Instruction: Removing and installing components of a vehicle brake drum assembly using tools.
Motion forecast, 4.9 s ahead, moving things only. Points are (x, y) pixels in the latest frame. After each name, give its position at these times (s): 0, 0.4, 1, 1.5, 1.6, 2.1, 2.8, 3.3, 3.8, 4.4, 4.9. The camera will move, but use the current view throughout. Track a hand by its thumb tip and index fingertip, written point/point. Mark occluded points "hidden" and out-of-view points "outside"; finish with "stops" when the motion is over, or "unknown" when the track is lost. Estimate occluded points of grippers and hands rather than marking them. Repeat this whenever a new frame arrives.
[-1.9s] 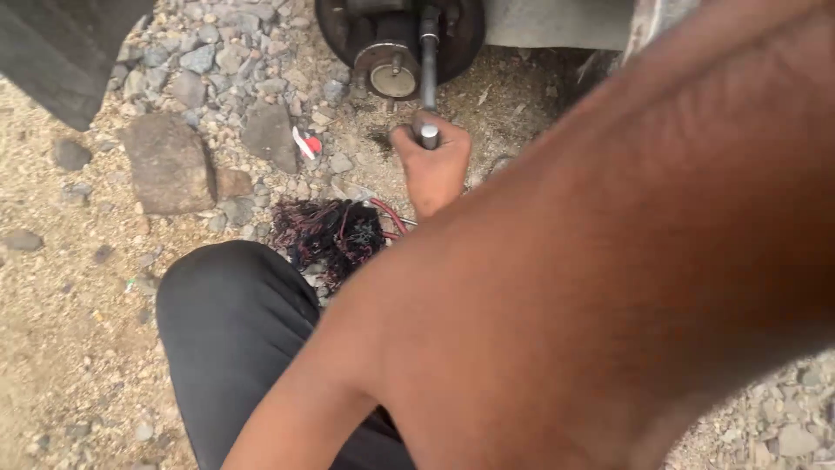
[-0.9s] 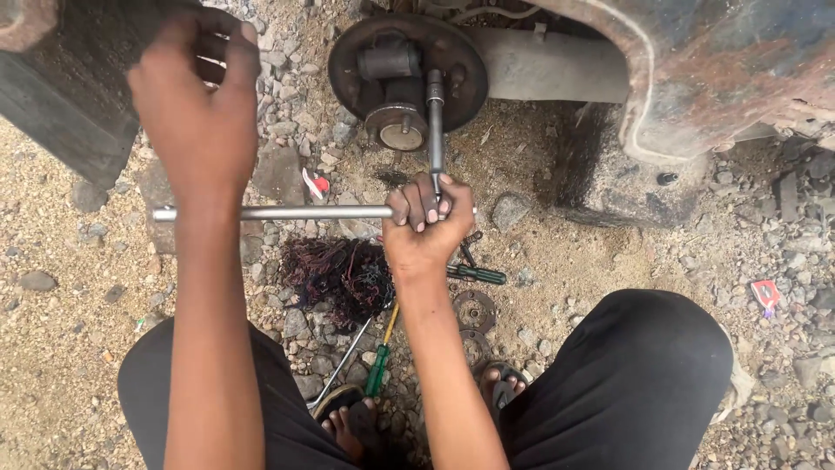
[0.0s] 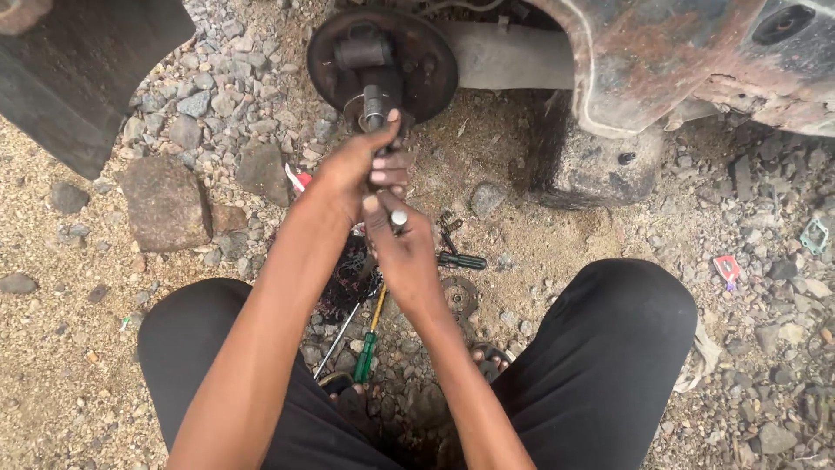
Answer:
steel sliding T-handle bar: (398, 228) (407, 332) (377, 282) (377, 282) (377, 282) (377, 282) (377, 282) (377, 282) (377, 282) (379, 282) (386, 233)
socket with extension bar: (378, 137) (390, 143) (417, 137) (400, 112) (404, 107) (409, 109) (407, 110) (394, 101) (395, 113) (396, 103) (393, 103)
left hand: (399, 117)/(396, 140) (383, 115)/(395, 139) (417, 123)/(410, 137) (399, 123)/(392, 128) (395, 115)/(384, 124) (386, 99)/(383, 125) (416, 130)/(407, 145) (412, 100)/(405, 125) (394, 99)/(387, 140) (393, 91)/(403, 113) (396, 89)/(413, 113)
right hand: (375, 201)/(366, 224) (392, 249)/(409, 240) (420, 144)/(408, 162) (406, 137)/(390, 154) (414, 135)/(397, 147) (416, 131)/(395, 152) (426, 147)/(404, 168) (432, 160)/(420, 202) (455, 147)/(433, 168) (375, 251)/(403, 235) (410, 207)/(426, 201)

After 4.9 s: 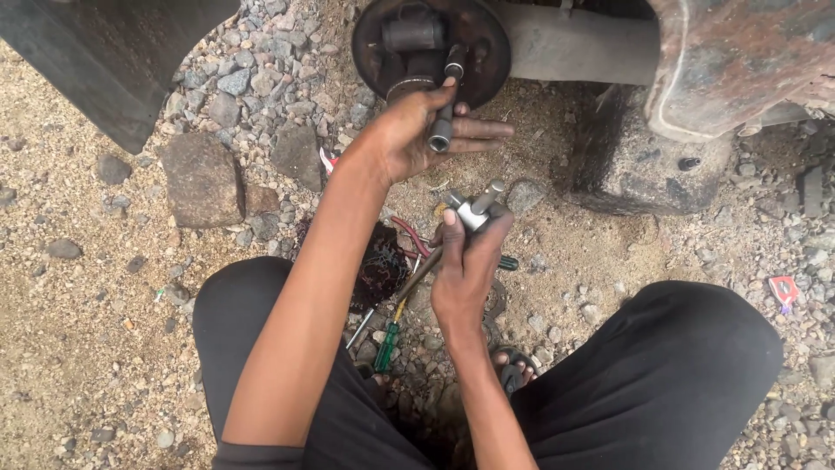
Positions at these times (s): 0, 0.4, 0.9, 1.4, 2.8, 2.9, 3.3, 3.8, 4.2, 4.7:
steel sliding T-handle bar: (441, 251) (428, 201) (426, 171) (436, 178) (475, 176) (495, 182) (517, 200) (450, 178) (556, 180) (486, 233)
socket with extension bar: (447, 99) (451, 114) (462, 104) (451, 88) (483, 114) (483, 114) (483, 114) (479, 128) (477, 121) (474, 136)
left hand: (448, 81)/(466, 110) (465, 97)/(466, 121) (463, 110)/(447, 161) (452, 122)/(423, 148) (337, 135)/(331, 160) (376, 174)/(369, 195) (476, 336)/(467, 319) (492, 184)/(457, 125) (467, 199)/(469, 135) (434, 177)/(460, 164)
right hand: (456, 214)/(474, 208) (428, 161)/(463, 164) (390, 156)/(446, 140) (404, 180)/(454, 117) (492, 174)/(536, 177) (502, 163)/(557, 153) (409, 213)/(401, 199) (509, 230)/(524, 218) (537, 203)/(518, 194) (520, 207)/(528, 171)

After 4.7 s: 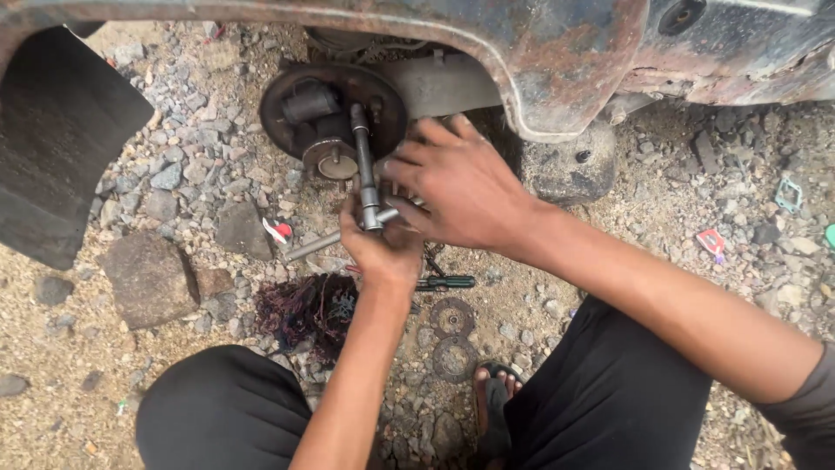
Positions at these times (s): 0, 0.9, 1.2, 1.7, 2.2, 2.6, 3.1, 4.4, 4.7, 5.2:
steel sliding T-handle bar: (359, 230) (345, 207) (401, 192) (381, 203) (422, 238) (444, 210) (456, 188) (420, 234) (457, 215) (489, 207)
socket with extension bar: (364, 159) (362, 189) (366, 153) (367, 149) (369, 150) (348, 146) (343, 142) (380, 149) (363, 154) (367, 164)
left hand: (347, 204)/(366, 186) (346, 199)/(362, 199) (370, 216)/(386, 201) (369, 224)/(402, 230) (388, 201)/(424, 226) (336, 177)/(399, 181) (326, 178)/(389, 164) (410, 206)/(398, 227) (351, 183)/(370, 209) (341, 210)/(364, 227)
right hand: (405, 206)/(405, 176) (330, 125)/(293, 113) (383, 95)/(379, 88) (375, 168)/(363, 174) (366, 159)/(360, 168) (359, 157)/(343, 155) (357, 140)/(345, 163) (369, 162)/(385, 177) (357, 154)/(366, 167) (484, 180)/(450, 131)

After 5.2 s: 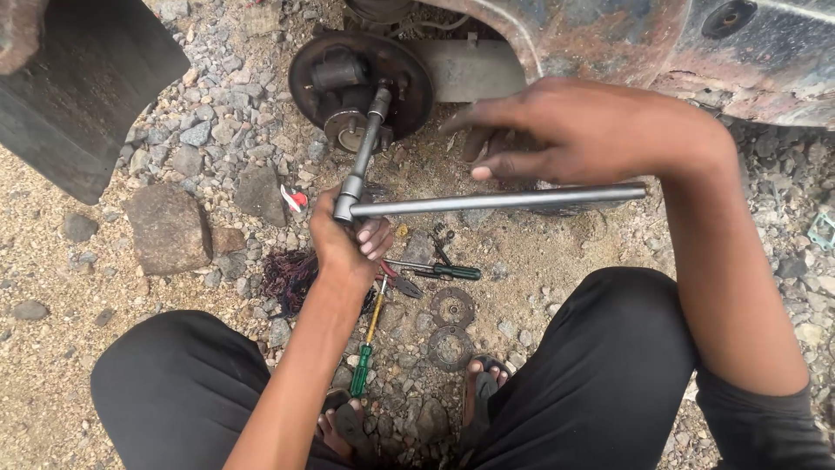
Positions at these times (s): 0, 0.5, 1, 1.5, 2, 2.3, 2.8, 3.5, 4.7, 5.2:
steel sliding T-handle bar: (489, 202) (395, 235) (391, 233) (351, 201) (341, 214) (289, 196) (278, 195) (360, 123) (407, 165) (390, 213)
socket with extension bar: (368, 141) (299, 107) (386, 151) (368, 121) (374, 120) (377, 116) (385, 121) (361, 115) (366, 81) (374, 117)
left hand: (338, 185)/(359, 206) (272, 150)/(300, 172) (384, 182)/(365, 217) (372, 166)/(350, 177) (322, 215)/(313, 237) (240, 178)/(240, 206) (234, 181)/(243, 189) (361, 157)/(345, 134) (371, 174)/(393, 175) (365, 192)/(375, 203)
right hand: (484, 174)/(458, 118) (376, 103)/(364, 144) (376, 138)/(373, 141) (364, 100)/(361, 119) (374, 96)/(370, 110) (368, 82)/(356, 121) (397, 211)/(399, 137) (341, 136)/(355, 102) (295, 144)/(296, 123) (434, 111)/(434, 113)

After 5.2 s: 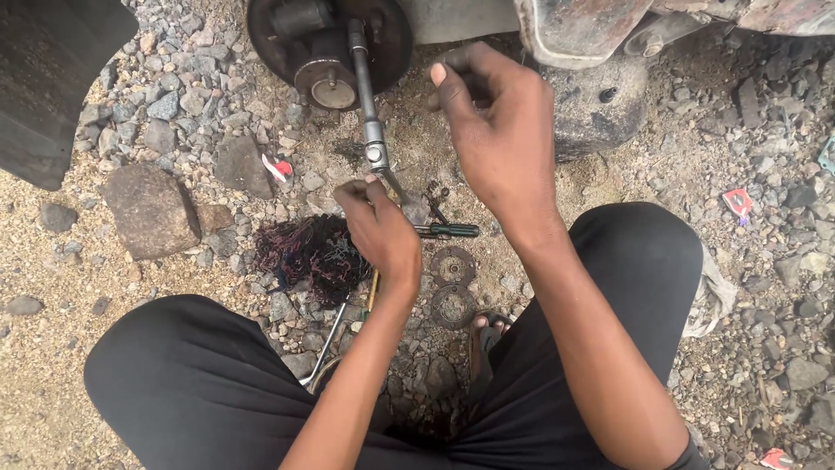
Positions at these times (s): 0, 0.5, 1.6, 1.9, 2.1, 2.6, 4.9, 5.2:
steel sliding T-handle bar: (397, 191) (456, 178) (385, 194) (433, 194) (472, 126) (368, 290) hidden (394, 203)
socket with extension bar: (364, 85) (353, 82) (362, 94) (341, 84) (324, 88) (341, 146) hidden (392, 172)
left hand: (367, 171)/(378, 182) (340, 141)/(368, 143) (390, 146)/(372, 152) (316, 122)/(346, 134) (304, 148)/(332, 141) (331, 216)/(346, 205) (312, 77)/(344, 130) (294, 105)/(330, 157)
right hand: (438, 70)/(438, 72) (447, 59)/(458, 80) (420, 185)/(456, 171) (440, 160)/(470, 139) (427, 109)/(456, 102) (443, 110)/(465, 139) (362, 198)/(346, 216) (398, 172)/(390, 176)

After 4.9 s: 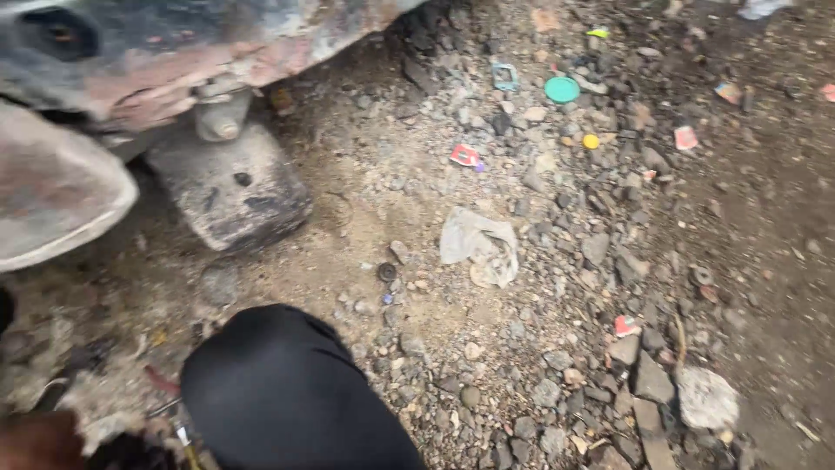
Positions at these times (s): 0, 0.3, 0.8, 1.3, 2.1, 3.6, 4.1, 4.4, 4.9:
steel sliding T-handle bar: hidden (96, 412) (89, 418) (79, 442) (67, 451) (72, 453) (85, 460) (148, 431) (173, 425)
socket with extension bar: hidden (69, 387) (10, 386) (12, 384) (41, 372) (28, 379) (51, 387) (141, 386) (136, 360)
left hand: outside/(41, 357) outside/(46, 390) outside/(16, 399) outside/(5, 417) outside outside (63, 404)/(100, 423) (153, 356)/(169, 365) (140, 367)/(161, 364)
right hand: (87, 415)/(93, 437) (81, 380)/(67, 394) (61, 387)/(93, 417) (73, 398)/(108, 437) (106, 386)/(126, 433) (84, 383)/(97, 432) (77, 405)/(59, 446) (132, 397)/(116, 434) (135, 398)/(159, 377)

